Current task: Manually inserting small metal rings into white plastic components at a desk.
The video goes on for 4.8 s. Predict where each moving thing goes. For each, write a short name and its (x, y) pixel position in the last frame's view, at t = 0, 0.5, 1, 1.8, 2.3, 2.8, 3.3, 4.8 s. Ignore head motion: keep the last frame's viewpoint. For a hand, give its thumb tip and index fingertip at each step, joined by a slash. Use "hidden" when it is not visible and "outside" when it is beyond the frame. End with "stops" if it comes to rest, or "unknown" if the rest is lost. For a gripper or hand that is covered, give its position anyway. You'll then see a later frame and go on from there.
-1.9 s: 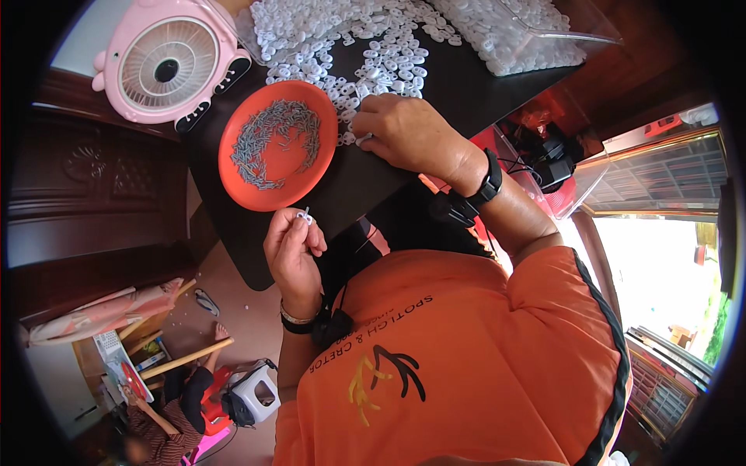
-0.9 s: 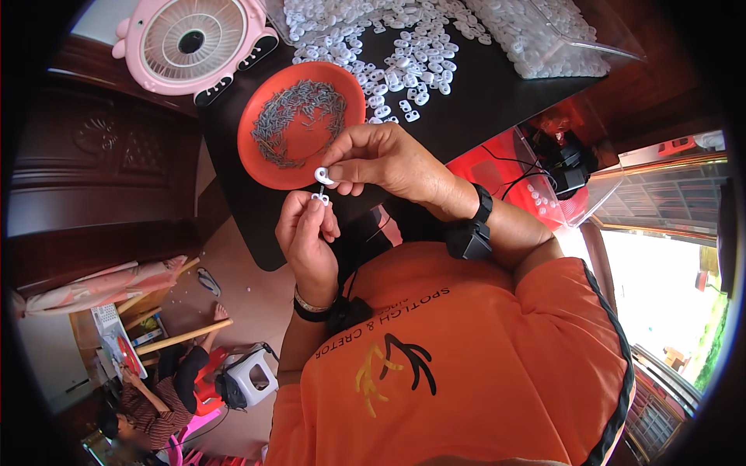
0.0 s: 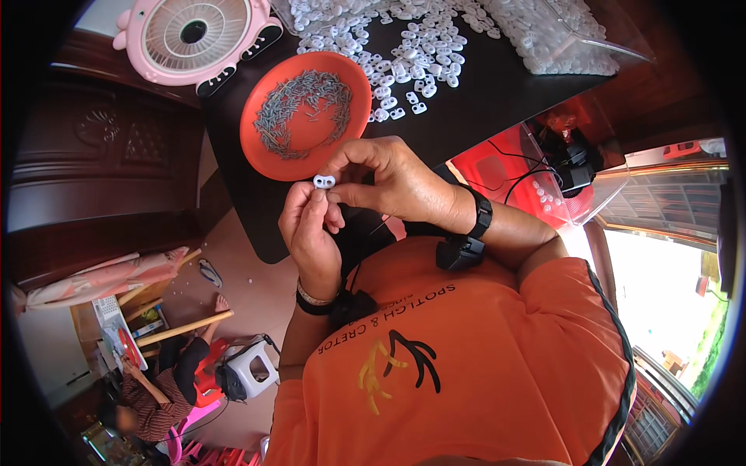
orange bowl of metal pins: (305, 115) (305, 115) (305, 115) (305, 115) (304, 113) (306, 90) stops
white plastic base piece: hidden hidden hidden hidden hidden hidden (410, 61) (309, 73)
left hand: (315, 188)/(326, 197) (316, 168)/(333, 174) (310, 171)/(332, 183) (228, 86)/(252, 83) (255, 90)/(271, 92) (277, 56)/(294, 64) (283, 68)/(299, 73) (305, 72)/(323, 76)
right hand: (334, 195)/(330, 182) (334, 188)/(321, 162) (332, 188)/(323, 167) outside (360, 146)/(357, 132) (411, 50)/(402, 40) (418, 66)/(411, 59) (346, 44)/(337, 37)

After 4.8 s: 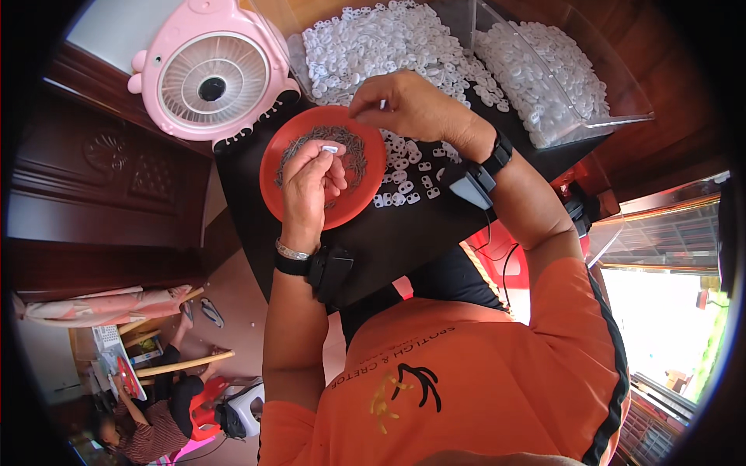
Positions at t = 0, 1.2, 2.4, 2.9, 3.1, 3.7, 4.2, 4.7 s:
white plastic base piece: (330, 149) (328, 148) (313, 152) (327, 150) (332, 152) (337, 155) (341, 157) (332, 151)
left hand: (327, 148)/(343, 153) (325, 148)/(334, 155) (310, 151)/(316, 158) (325, 150)/(329, 158) (330, 152)/(333, 162) (336, 155)/(338, 165) (340, 156)/(341, 166) (330, 151)/(334, 159)
right hand: (366, 120)/(357, 112) (342, 159)/(335, 139) (347, 156)/(340, 148) (335, 129)/(334, 133) (333, 137)/(336, 142) (339, 146)/(345, 147) (337, 147)/(345, 153) (346, 128)/(349, 126)

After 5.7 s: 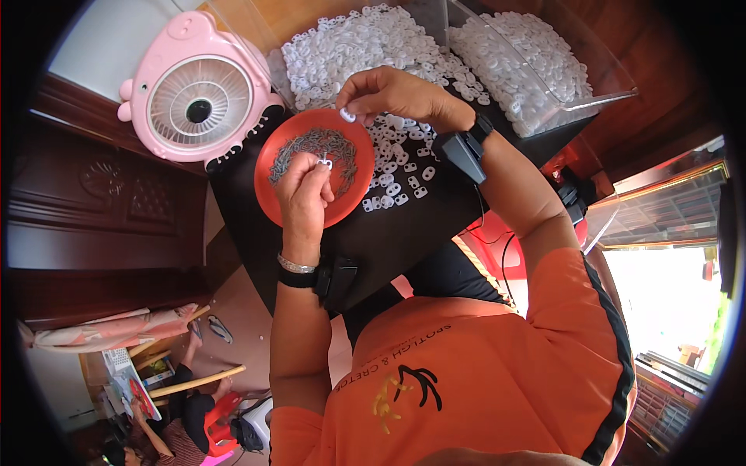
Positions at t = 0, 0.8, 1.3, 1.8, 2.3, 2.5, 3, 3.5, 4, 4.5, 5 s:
white plastic cap piece: (347, 114) (330, 156) (319, 153) (319, 157) (322, 162) (323, 161) hidden hidden hidden hidden hidden
left hand: (321, 164)/(324, 175) (329, 166)/(332, 174) (316, 160)/(327, 162) (310, 158)/(325, 161) (309, 161)/(321, 173) (309, 161)/(322, 174) (301, 158)/(320, 164) (305, 159)/(322, 164) (308, 159)/(325, 164) (308, 159)/(319, 160) (303, 161)/(309, 169)
right hand: (350, 112)/(340, 111) (331, 151)/(322, 152) (331, 166)/(312, 151) (329, 177)/(309, 155) (327, 178)/(318, 161) (326, 175)/(320, 161) (340, 123)/(334, 107) (382, 72)/(380, 67) (375, 106)/(377, 99) (327, 170)/(320, 161) (332, 161)/(319, 153)

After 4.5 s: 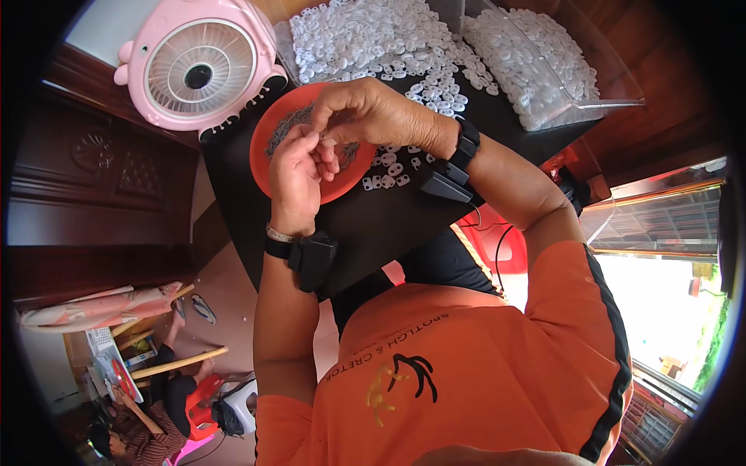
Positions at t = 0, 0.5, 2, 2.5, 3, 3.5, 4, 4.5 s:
white plastic base piece: (315, 133) (304, 133) (330, 132) (308, 131) (312, 130) (322, 133) (326, 136) (328, 137)
left hand: (310, 132)/(322, 134) (305, 134)/(310, 142) (327, 134)/(328, 138) (302, 131)/(311, 135) (309, 130)/(315, 136) (322, 133)/(325, 144) (327, 136)/(327, 147) (327, 137)/(330, 148)
right hand: (329, 144)/(323, 134) (335, 136)/(323, 127) (318, 120)/(327, 125) (318, 129)/(326, 137) (324, 116)/(330, 122) (333, 124)/(341, 126) (337, 128)/(344, 127) (337, 134)/(341, 130)

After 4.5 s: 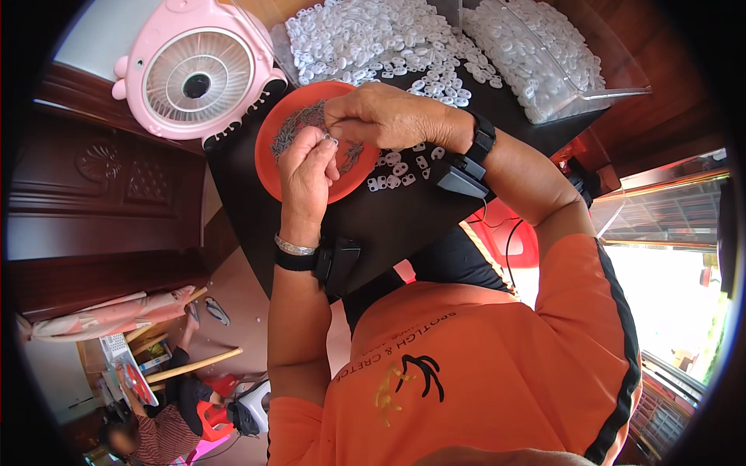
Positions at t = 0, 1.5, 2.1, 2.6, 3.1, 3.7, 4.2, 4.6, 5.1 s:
white plastic base piece: (331, 140) (318, 134) (310, 132) (322, 136) (323, 136) (319, 138) (320, 139) (320, 137) (326, 139)
white plastic cap piece: hidden (327, 111) (324, 124) (321, 119) (321, 130) (319, 136) (320, 137) (320, 135) (326, 136)
left hand: (330, 140)/(333, 150) (312, 135)/(323, 135) (303, 135)/(314, 135) (319, 137)/(326, 143) (321, 138)/(328, 143) (309, 135)/(325, 138) (306, 136)/(322, 135) (306, 135)/(324, 136) (310, 136)/(327, 145)
right hand: (339, 136)/(343, 132) (336, 111)/(324, 107) (333, 126)/(329, 121) (331, 118)/(323, 115) (332, 132)/(323, 124) (332, 152)/(322, 131) (328, 151)/(314, 129) (327, 152)/(316, 131) (328, 150)/(322, 135)

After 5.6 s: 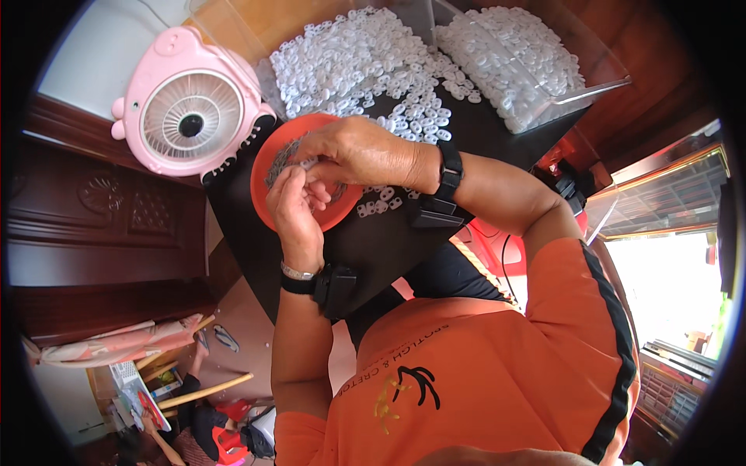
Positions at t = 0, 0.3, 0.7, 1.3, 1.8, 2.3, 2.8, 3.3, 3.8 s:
right hand: (313, 175)/(305, 159) outside (359, 112)/(354, 105) (391, 87)/(383, 82) (395, 88)/(391, 88) (382, 96)/(383, 91) (325, 165)/(316, 157) (321, 174)/(303, 162) (346, 169)/(341, 161)

